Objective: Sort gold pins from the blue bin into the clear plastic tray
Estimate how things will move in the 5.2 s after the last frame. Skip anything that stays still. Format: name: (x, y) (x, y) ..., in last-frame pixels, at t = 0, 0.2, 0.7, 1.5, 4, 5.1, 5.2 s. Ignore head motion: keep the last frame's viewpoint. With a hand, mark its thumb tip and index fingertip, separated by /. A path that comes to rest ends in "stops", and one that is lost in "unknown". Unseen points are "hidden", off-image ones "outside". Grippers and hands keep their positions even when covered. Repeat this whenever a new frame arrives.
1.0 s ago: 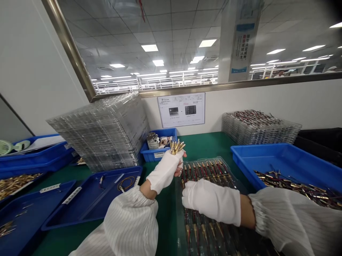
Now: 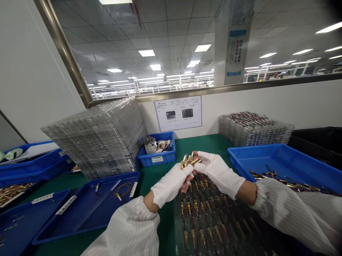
bunch of gold pins with wires: (189, 161) (189, 162) (189, 162) (183, 157) (197, 167) (198, 169) (202, 173)
left hand: (193, 164)/(194, 172) (194, 165)/(192, 171) (192, 166)/(188, 171) (187, 162)/(185, 166) (204, 169)/(205, 184) (201, 169)/(202, 179) (208, 172)/(206, 182)
right hand: (194, 164)/(191, 153) (196, 167)/(191, 162) (199, 161)/(196, 159) (217, 198)/(209, 205) (224, 190)/(218, 189) (240, 194)/(239, 197) (221, 183)/(215, 171)

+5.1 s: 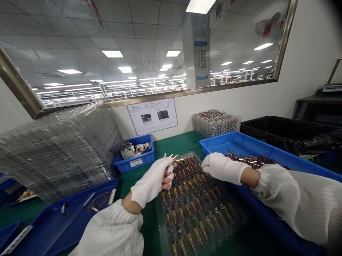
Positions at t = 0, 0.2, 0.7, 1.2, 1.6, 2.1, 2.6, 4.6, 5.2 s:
bunch of gold pins with wires: (171, 160) (174, 162) (182, 171) (176, 170) (158, 155) (161, 156) (165, 156) hidden hidden
left hand: (174, 159)/(175, 167) (179, 160)/(179, 169) (190, 174)/(189, 182) (184, 175)/(185, 184) (165, 158)/(162, 160) (168, 158)/(169, 162) (171, 159)/(173, 166) (193, 182)/(194, 164) (194, 190)/(198, 173)
right hand: (206, 173)/(205, 176) (190, 167)/(186, 160) (189, 169)/(184, 167) (187, 166)/(184, 166) (177, 190)/(177, 193) (183, 208)/(176, 208) (182, 208)/(182, 206) (241, 160)/(234, 154) (306, 217)/(260, 167)

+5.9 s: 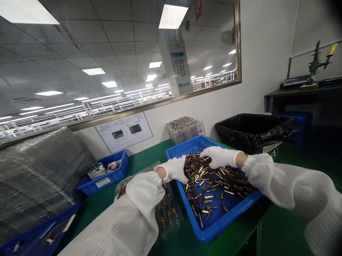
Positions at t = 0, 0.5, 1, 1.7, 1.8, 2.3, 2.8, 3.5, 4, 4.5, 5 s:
left hand: (188, 183)/(185, 155) (205, 175)/(206, 157) (196, 154)/(198, 148) (197, 159)/(198, 155) (193, 159)/(194, 155) (195, 169)/(197, 160) (192, 172)/(193, 163) unknown
right hand: (212, 166)/(200, 156) (211, 170)/(202, 162) (206, 153)/(201, 147) (200, 156)/(197, 149) (197, 152)/(194, 146) (200, 164)/(197, 162) (201, 172)/(194, 164) (207, 173)/(194, 159) (202, 163)/(195, 159) (196, 162)/(194, 160) (198, 140)/(199, 143)

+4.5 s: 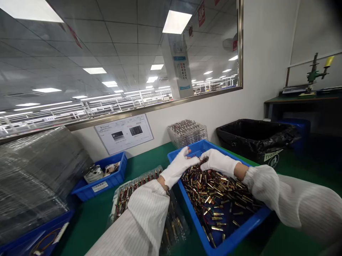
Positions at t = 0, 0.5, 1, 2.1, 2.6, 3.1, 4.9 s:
large bunch of gold pins with wires: hidden (197, 159) (201, 149) (200, 155) (201, 154) (201, 155) (195, 154)
left hand: (200, 163)/(195, 151) (201, 160)/(201, 162) (201, 138)/(199, 138) unknown
right hand: (202, 169)/(199, 167) (205, 146)/(205, 149) (206, 140)/(198, 141) (202, 144)/(193, 146) (200, 147)/(200, 152) (197, 142)/(189, 147) (197, 146)/(197, 148)

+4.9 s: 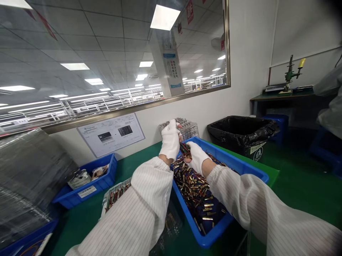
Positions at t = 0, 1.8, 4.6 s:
large bunch of gold pins with wires: (185, 151) (99, 195) (108, 199)
left hand: (173, 120)/(179, 126) (110, 195)/(110, 189) (120, 211)/(122, 214)
right hand: (187, 143)/(187, 146) (95, 200)/(88, 190) (98, 217)/(94, 188)

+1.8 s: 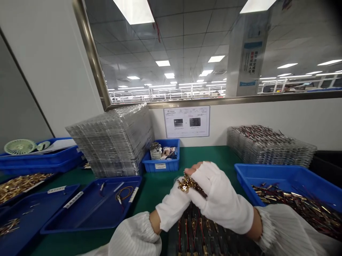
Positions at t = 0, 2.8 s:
left hand: (195, 189)/(194, 181) (193, 207)/(195, 213)
right hand: (190, 191)/(184, 174) (187, 210)/(185, 172)

